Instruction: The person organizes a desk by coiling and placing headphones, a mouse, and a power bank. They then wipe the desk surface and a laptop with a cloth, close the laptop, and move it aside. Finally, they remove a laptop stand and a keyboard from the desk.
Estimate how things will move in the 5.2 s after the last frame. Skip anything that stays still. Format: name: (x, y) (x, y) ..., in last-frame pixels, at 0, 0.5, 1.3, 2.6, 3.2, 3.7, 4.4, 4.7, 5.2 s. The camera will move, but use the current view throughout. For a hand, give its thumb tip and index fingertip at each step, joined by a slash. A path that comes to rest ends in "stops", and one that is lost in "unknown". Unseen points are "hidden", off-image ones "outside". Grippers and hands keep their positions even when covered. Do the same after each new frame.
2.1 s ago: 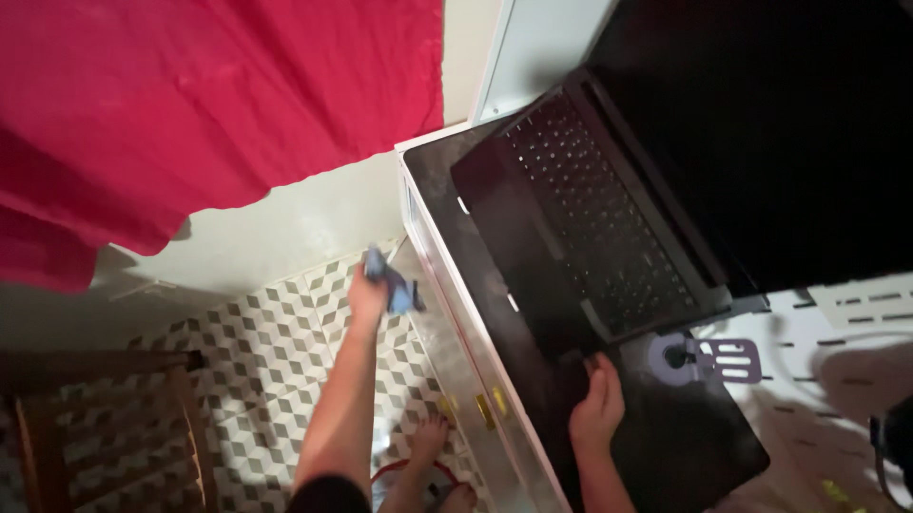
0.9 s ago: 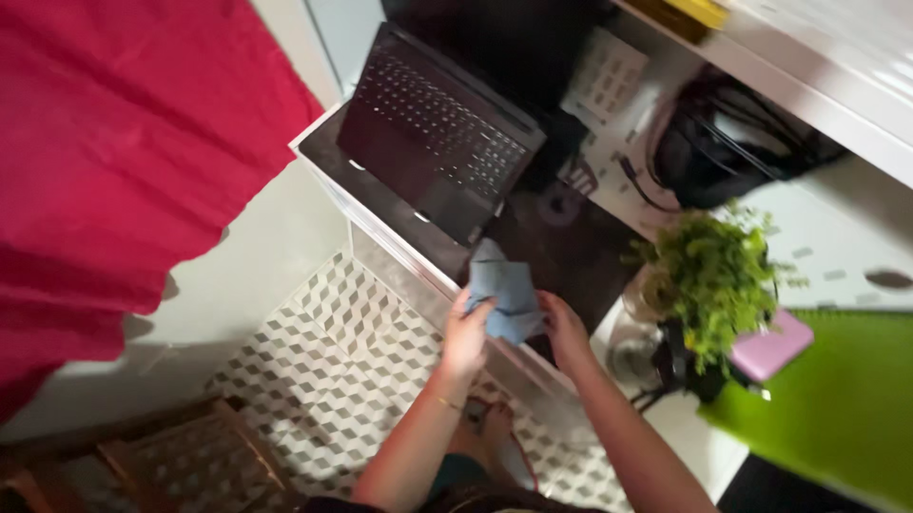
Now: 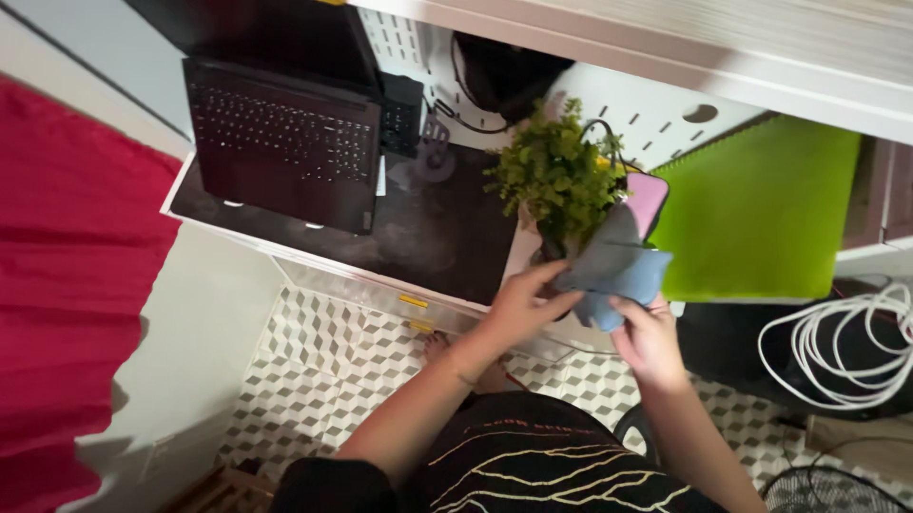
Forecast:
blue cleaning cloth: (616, 274) (619, 295) (592, 311) hidden hidden hidden hidden hidden hidden
black Lenovo laptop: (282, 128) (282, 128) (282, 128) (282, 128) (267, 98) (252, 128) (277, 145) (287, 145) (300, 146)
left hand: (576, 299)/(570, 265) (595, 334)/(591, 295) (507, 288)/(511, 276) (265, 222)/(272, 216) (242, 201)/(277, 205) (202, 215)/(239, 204) (246, 213)/(246, 207) (257, 213)/(257, 209) (269, 216)/(264, 221)
right hand: (614, 304)/(620, 277) (619, 322)/(625, 307) (651, 256)/(668, 257) outside (204, 8)/outside (207, 152)/(190, 134) (278, 237)/(249, 223) (304, 231)/(284, 219) (339, 176)/(353, 159)

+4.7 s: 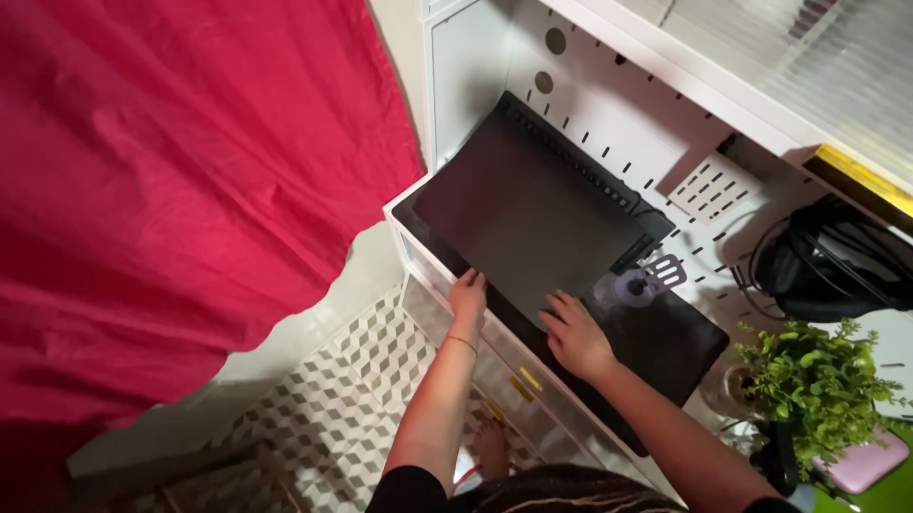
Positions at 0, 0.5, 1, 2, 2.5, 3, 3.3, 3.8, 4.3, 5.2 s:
black Lenovo laptop: (525, 221) (528, 223) (529, 229) (539, 235) (557, 224) (568, 246) (546, 285) (565, 337) (693, 414) outside
left hand: (482, 270)/(479, 263) (487, 276)/(474, 274) (436, 208)/(423, 206) (471, 160)/(457, 166) (470, 140)/(459, 149) (463, 164)/(451, 181) (446, 232)/(442, 244) (462, 307)/(463, 312) (559, 386)/(558, 380) (706, 487)/(687, 495)
right hand: (552, 332)/(542, 312) (592, 293)/(610, 284) (574, 292)/(581, 286) (576, 298)/(585, 289) (601, 288)/(604, 276) (639, 290)/(635, 274) (637, 317)/(631, 304) (695, 380)/(688, 351) outside outside

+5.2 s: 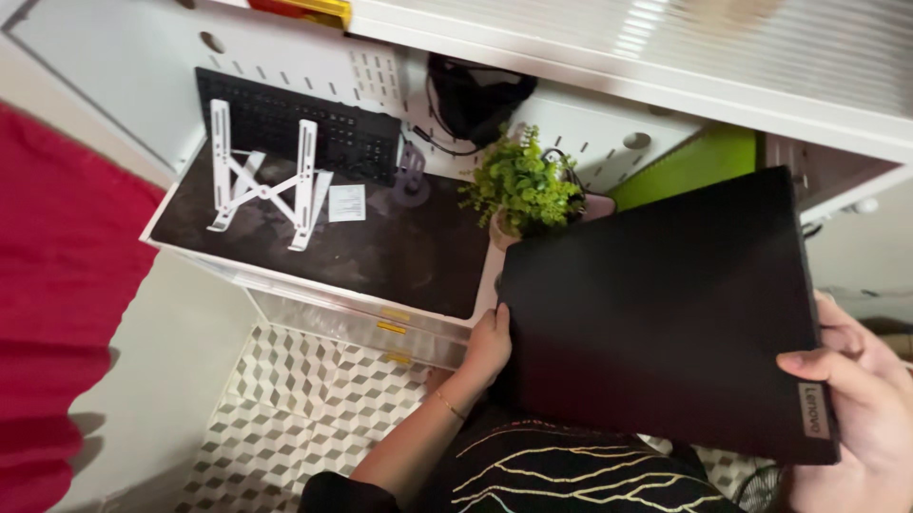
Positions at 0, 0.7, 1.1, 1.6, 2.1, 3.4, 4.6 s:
black Lenovo laptop: (659, 321) (669, 296) (616, 291) (601, 300) (656, 309) (664, 268) (638, 191)
left hand: (503, 305)/(507, 321) (521, 280)/(523, 295) (486, 292)/(493, 301) (485, 311)/(492, 315) (503, 298)/(510, 304) (542, 274)/(548, 277) (543, 292)/(535, 268)
right hand: (793, 370)/(768, 297) (787, 346)/(776, 264) (697, 334)/(689, 245) (693, 367)/(683, 266) (786, 421)/(782, 292) (802, 413)/(727, 300) (651, 206)/(696, 174)

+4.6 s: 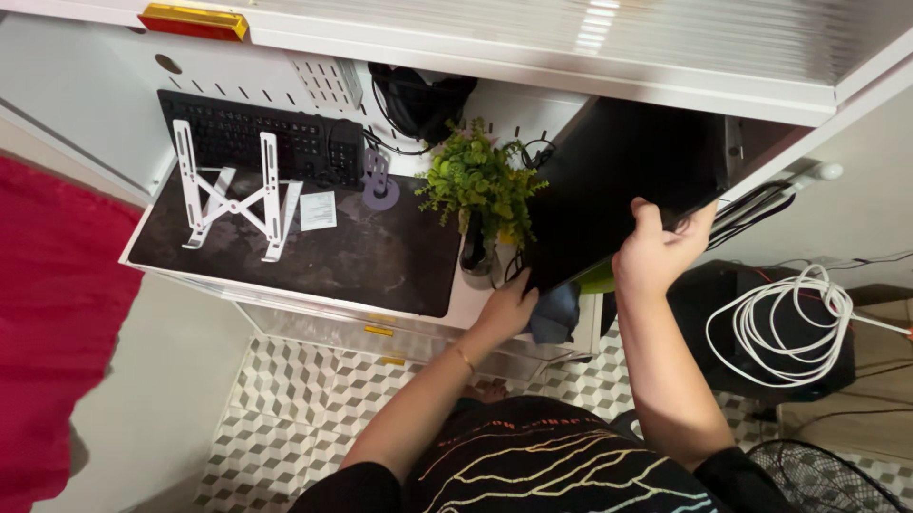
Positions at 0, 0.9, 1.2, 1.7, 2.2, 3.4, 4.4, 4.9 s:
black Lenovo laptop: (625, 185) (612, 189) (614, 186) (617, 186) (619, 188) (600, 187) (594, 206) (594, 206)
left hand: (535, 290)/(525, 266) (513, 291)/(510, 248) (514, 289)/(510, 246) (516, 282)/(514, 243) (524, 282)/(516, 244) (532, 280)/(504, 253) (501, 289)/(497, 280) (423, 310)/(431, 305)
right hand: (640, 202)/(684, 168) (636, 219)/(675, 206) (629, 231)/(655, 230) (630, 233)/(645, 235) (613, 264)/(618, 264) (610, 238)/(611, 238) (568, 283)/(560, 279) (512, 295)/(501, 296)

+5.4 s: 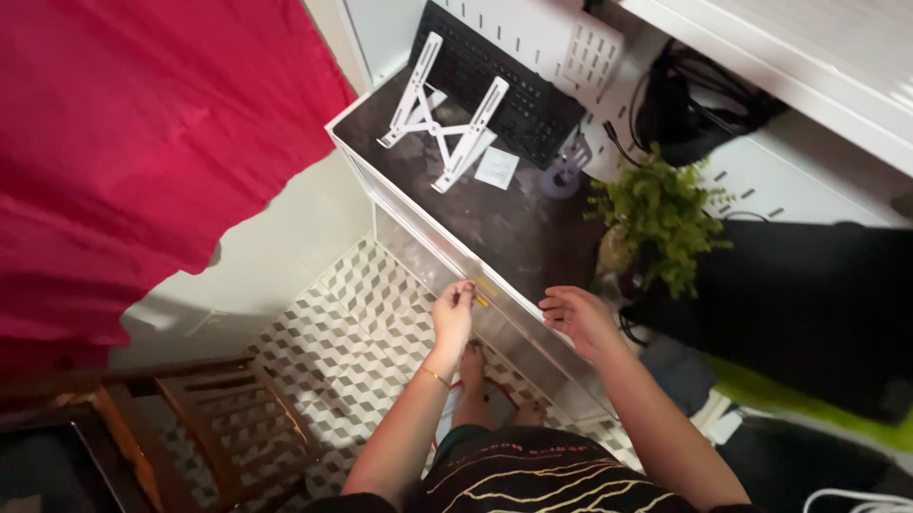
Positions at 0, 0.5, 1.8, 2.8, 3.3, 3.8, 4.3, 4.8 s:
small white paper slip: (496, 168) (496, 168) (490, 179) (517, 256) (557, 317) (599, 360) (572, 347) (573, 338)
left hand: (467, 287)/(473, 287) (468, 221)/(472, 219) (483, 187)/(484, 188) (506, 261)/(510, 264) (548, 314)/(550, 313) (592, 355)/(586, 353) (563, 341)/(559, 342) (548, 338)/(550, 337)
right hand: (564, 294)/(552, 291) (533, 220)/(521, 219) (504, 201)/(507, 196) (531, 271)/(527, 271) (572, 322)/(567, 317) (616, 376)/(609, 371) (582, 377)/(578, 377) (579, 363)/(576, 363)

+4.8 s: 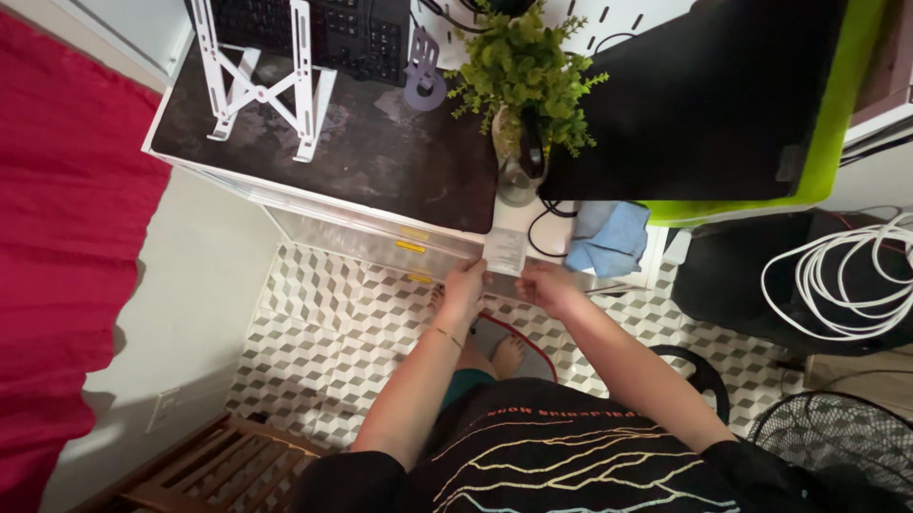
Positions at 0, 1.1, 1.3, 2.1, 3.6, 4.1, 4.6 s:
small white paper slip: (505, 251) (517, 231) (517, 231) hidden hidden hidden hidden
white folding laptop stand: (262, 94) (262, 94) (262, 94) (262, 94) (260, 115) (261, 132) (259, 140)
black keyboard: (302, 31) (302, 31) (302, 31) (302, 31) (302, 31) (302, 31) (301, 60)
left hand: (484, 261)/(486, 258) (477, 249)/(477, 253) (438, 255)/(443, 255) (323, 192)/(327, 190) (302, 154)/(287, 157) (305, 170)/(288, 172) (299, 177)/(284, 180)
right hand: (521, 270)/(519, 271) (547, 246)/(536, 247) (537, 243)/(526, 242) (414, 168)/(406, 171) (404, 173)/(399, 174) (398, 170)/(394, 173) (387, 103)/(394, 107)

